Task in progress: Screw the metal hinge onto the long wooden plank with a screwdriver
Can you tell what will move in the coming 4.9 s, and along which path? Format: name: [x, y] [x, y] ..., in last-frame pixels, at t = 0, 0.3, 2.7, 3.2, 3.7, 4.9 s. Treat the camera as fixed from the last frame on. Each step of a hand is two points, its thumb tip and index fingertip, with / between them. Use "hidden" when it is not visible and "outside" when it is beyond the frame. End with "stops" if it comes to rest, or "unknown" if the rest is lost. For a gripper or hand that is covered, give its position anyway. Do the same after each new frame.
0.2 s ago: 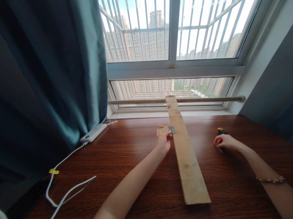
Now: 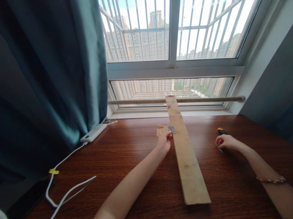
black and yellow screwdriver: [223, 132] [223, 132] [223, 132] [230, 141] [221, 114] [187, 120]
right hand: [221, 147]/[218, 146] [222, 147]/[219, 147] [191, 123]/[193, 118] [223, 138]/[226, 135] [222, 109]/[226, 113] [190, 120]/[189, 118]

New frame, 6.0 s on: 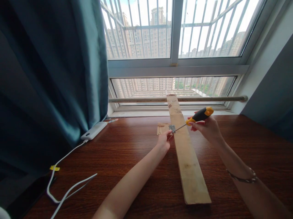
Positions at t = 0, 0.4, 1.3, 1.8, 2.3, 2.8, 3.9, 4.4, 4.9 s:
black and yellow screwdriver: [190, 121] [190, 120] [190, 122] [193, 121] [215, 118] [210, 134] [206, 137] stops
small metal screw: [219, 148] [219, 148] [219, 148] [219, 148] [219, 148] [219, 148] [219, 148] [219, 148] [213, 137]
right hand: [189, 122]/[195, 115] [188, 121]/[193, 116] [191, 123]/[191, 115] [192, 118]/[195, 121] [212, 109]/[211, 112] [204, 129]/[207, 127] [201, 134]/[205, 133] [214, 141]/[215, 139] [214, 136]/[214, 135]

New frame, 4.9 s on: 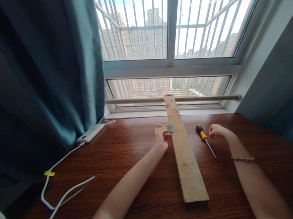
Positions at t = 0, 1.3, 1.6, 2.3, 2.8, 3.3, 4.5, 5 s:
black and yellow screwdriver: [204, 136] [204, 136] [204, 136] [203, 134] [191, 117] [188, 119] [181, 124] [182, 121]
small metal screw: [210, 135] [169, 130] [170, 128] hidden hidden hidden hidden hidden
right hand: [211, 135]/[211, 133] [170, 131]/[170, 129] [173, 127]/[174, 122] [200, 133]/[205, 133] [190, 116]/[191, 115] [187, 119]/[187, 117] [182, 126]/[183, 117] [183, 122]/[187, 113]

